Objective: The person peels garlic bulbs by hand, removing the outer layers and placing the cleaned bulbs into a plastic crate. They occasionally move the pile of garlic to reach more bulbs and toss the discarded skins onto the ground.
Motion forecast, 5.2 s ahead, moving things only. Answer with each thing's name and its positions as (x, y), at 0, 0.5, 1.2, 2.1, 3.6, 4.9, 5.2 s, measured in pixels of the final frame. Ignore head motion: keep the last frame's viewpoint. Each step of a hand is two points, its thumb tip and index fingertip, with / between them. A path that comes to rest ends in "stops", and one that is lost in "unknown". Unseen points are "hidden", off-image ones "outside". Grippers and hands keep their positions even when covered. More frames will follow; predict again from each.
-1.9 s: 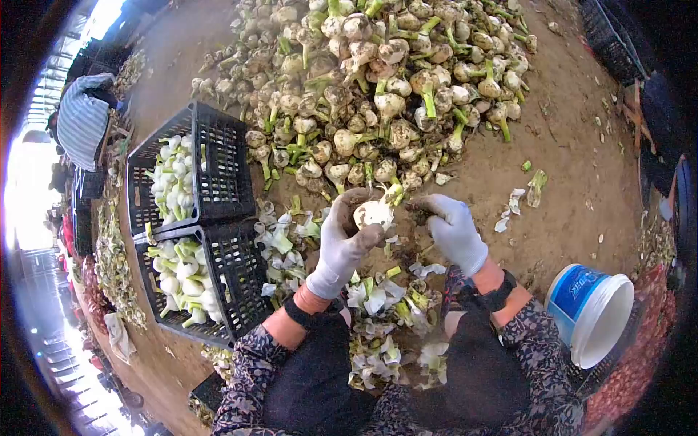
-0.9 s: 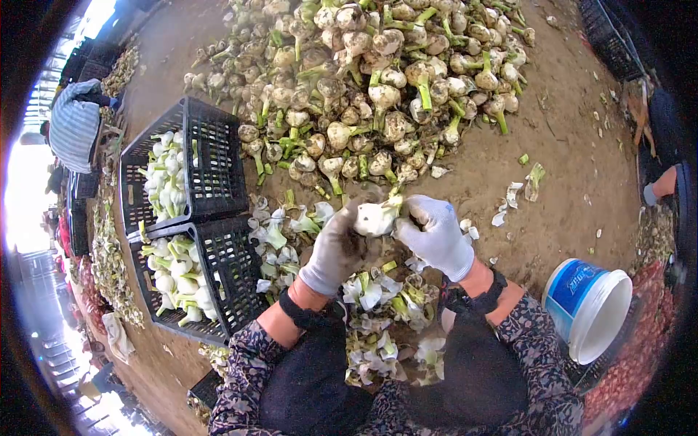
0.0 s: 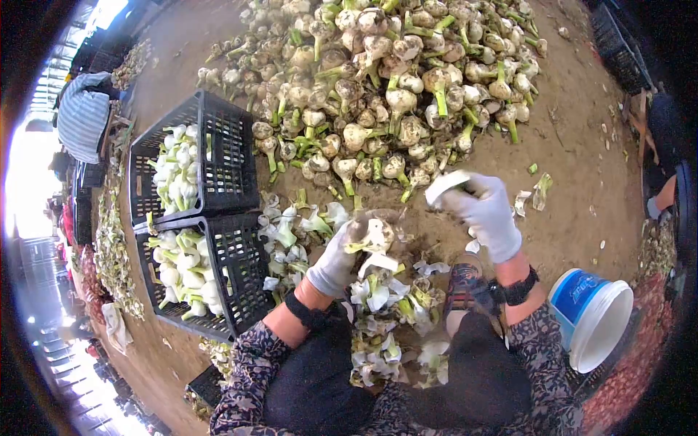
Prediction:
garlic bulb with short stem: (375, 235) (386, 226) (374, 223) hidden hidden hidden hidden
left hand: (368, 220)/(390, 229) (371, 215)/(383, 207) (353, 208)/(381, 211) outside (330, 375)/(324, 361) (349, 383)/(350, 366) (345, 381)/(344, 366)
right hand: (443, 203)/(443, 199) (397, 250)/(409, 232) (419, 220)/(422, 211) (439, 267)/(434, 247) (432, 264)/(436, 237) (421, 287)/(412, 263) (556, 293)/(548, 273)

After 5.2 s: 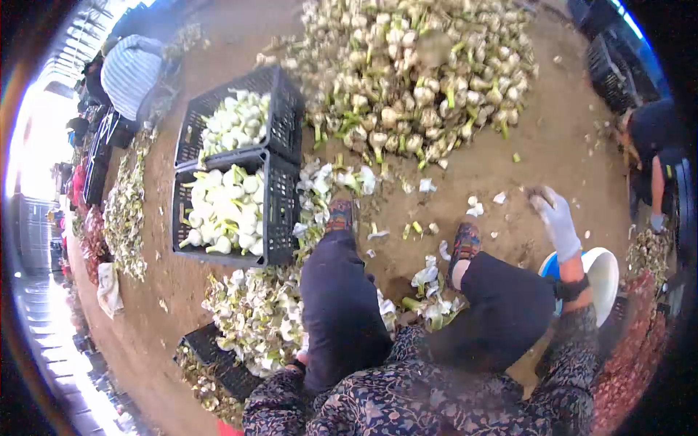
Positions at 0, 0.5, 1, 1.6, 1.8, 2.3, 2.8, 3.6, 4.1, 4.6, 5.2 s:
small garlic bulb with long thin stem: hidden hidden hidden hidden hidden hidden hidden hidden (387, 149) (417, 156) (425, 157)
left hand: (354, 332)/(354, 319) (316, 334)/(317, 325) unknown
right hand: (533, 200)/(525, 190) (634, 261)/(633, 247) unknown

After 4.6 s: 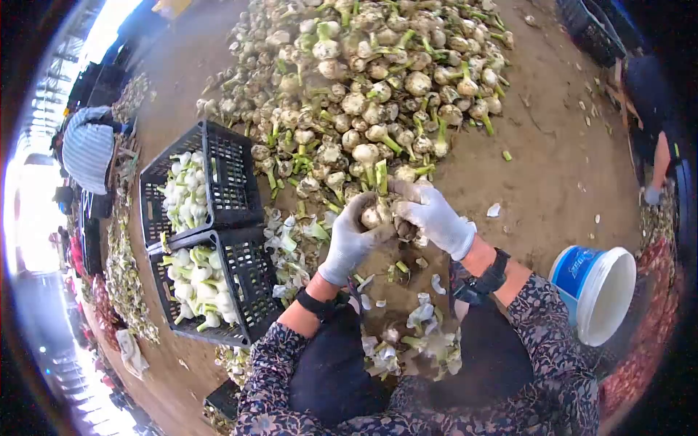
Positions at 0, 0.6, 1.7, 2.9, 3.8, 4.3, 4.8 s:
small garlic bulb with long thin stem: (374, 216) (384, 216) (381, 211) (385, 228) (380, 221) (379, 210) (373, 212)
left hand: (391, 224)/(373, 194) (406, 224)/(383, 191) (377, 195)/(391, 207) (384, 210)/(384, 215) (377, 205)/(389, 194) (370, 203)/(375, 179) (370, 208)/(365, 187)
right hand: (398, 205)/(385, 190) (429, 204)/(424, 187) (421, 195)/(418, 188) (393, 229)/(407, 226) (450, 196)/(459, 195) (408, 217)/(414, 201) (387, 218)/(396, 216)

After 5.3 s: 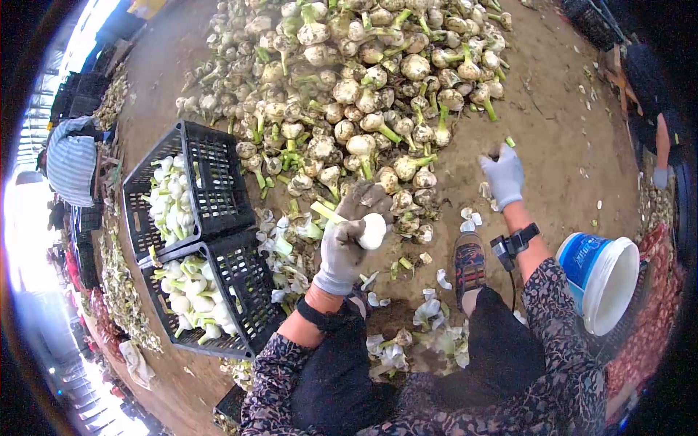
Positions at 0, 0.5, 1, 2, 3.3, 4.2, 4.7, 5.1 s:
small garlic bulb with long thin stem: (371, 230) (371, 238) (378, 240) (380, 244) (407, 276) (376, 243) (394, 259) (373, 250)
large garlic bulb with green stem: (405, 168) (403, 172) (386, 201) (388, 212) (431, 248) (409, 204) (407, 226) (384, 219)
left hand: (361, 224)/(364, 183) (374, 214)/(360, 189) (383, 215)/(378, 193) (403, 229)/(382, 196) (415, 248)/(428, 227) (391, 212)/(398, 194) (400, 222)/(404, 201) (357, 208)/(386, 200)
right hand: (474, 156)/(487, 151) (424, 162)/(425, 160) (416, 189)/(403, 179) (442, 194)/(431, 178) (472, 168)/(472, 159) (434, 207)/(441, 201) (440, 190)/(449, 186) (456, 193)/(458, 176)

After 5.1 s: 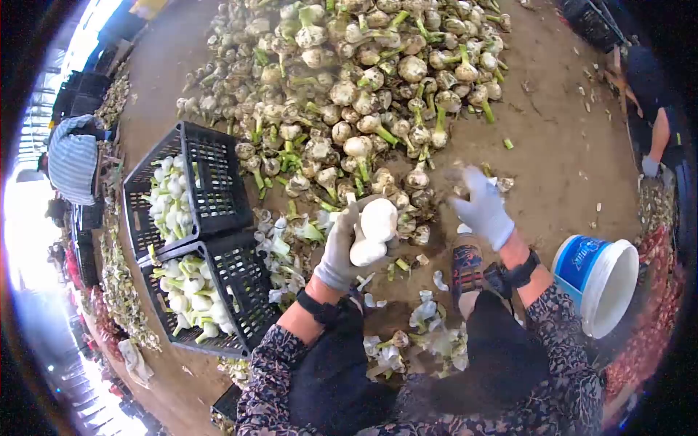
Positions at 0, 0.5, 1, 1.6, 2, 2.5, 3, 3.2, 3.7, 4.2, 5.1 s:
small garlic bulb with long thin stem: (366, 251) (343, 238) hidden hidden hidden hidden hidden hidden hidden hidden hidden
large garlic bulb with green stem: (378, 220) (340, 204) hidden hidden hidden hidden hidden hidden hidden hidden hidden
dirty garlic bulb with pale green stem: hidden hidden hidden hidden hidden (385, 196) (384, 217) (376, 214) (376, 208) (380, 212) (390, 228)
left hand: (352, 208)/(380, 202) (312, 202)/(339, 195) (160, 306)/(152, 305) (353, 199)/(350, 175) (380, 192)/(390, 167) (391, 202)/(377, 170) (395, 226)/(378, 191) (390, 225)/(371, 189) (354, 186)/(387, 195) (374, 203)/(391, 206) (390, 215)/(391, 216)
right hand: (452, 195)/(454, 177) (429, 195)/(423, 180) (434, 209)/(429, 197) (479, 187)/(480, 169) (456, 214)/(455, 202) (441, 209)/(435, 183) (425, 209)/(410, 195) (424, 196)/(414, 181) (407, 208)/(399, 203) (419, 220)/(414, 210) (412, 224)/(418, 217)

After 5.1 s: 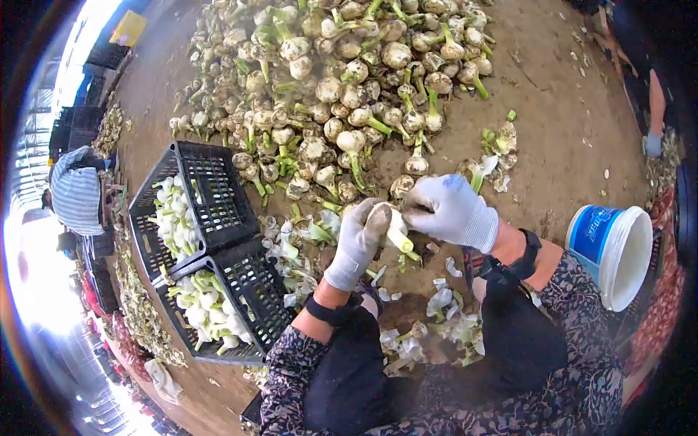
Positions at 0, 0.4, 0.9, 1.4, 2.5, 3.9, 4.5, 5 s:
dirty garlic bulb with pale green stem: (389, 221) (382, 222) (381, 206) (322, 215) hidden hidden hidden hidden
garlic bulb with thick green stem: (350, 141) (350, 141) (350, 141) (350, 141) (369, 189) (398, 227) (399, 175) (385, 218)
left hand: (388, 209)/(391, 209) (371, 215)/(385, 207) (359, 194)/(386, 192) (293, 207)/(324, 194) (367, 177)/(368, 170) (407, 228)/(386, 184) (380, 203)/(386, 180) (371, 221)/(380, 209)
right hand: (411, 215)/(417, 207) (410, 194)/(416, 194) (397, 247)/(394, 241) (514, 113)/(524, 102) (436, 203)/(428, 168) (418, 218)/(408, 214) (426, 185)/(412, 181) (428, 215)/(412, 214)

